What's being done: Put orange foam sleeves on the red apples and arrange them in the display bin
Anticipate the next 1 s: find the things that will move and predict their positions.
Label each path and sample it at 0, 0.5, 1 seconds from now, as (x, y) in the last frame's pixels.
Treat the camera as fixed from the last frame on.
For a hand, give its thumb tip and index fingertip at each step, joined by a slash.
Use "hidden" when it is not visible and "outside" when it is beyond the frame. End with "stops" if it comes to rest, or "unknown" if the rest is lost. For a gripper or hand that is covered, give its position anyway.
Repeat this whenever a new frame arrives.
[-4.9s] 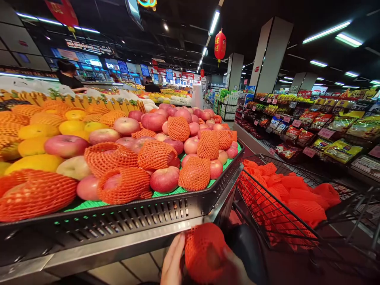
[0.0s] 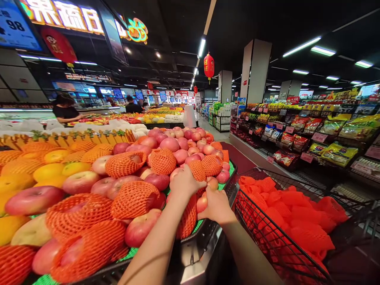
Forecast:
red apple: (203, 203) (212, 192) (232, 188)
right hand: (197, 218)/(205, 190) (204, 200)/(218, 184) (223, 188)/(240, 185)

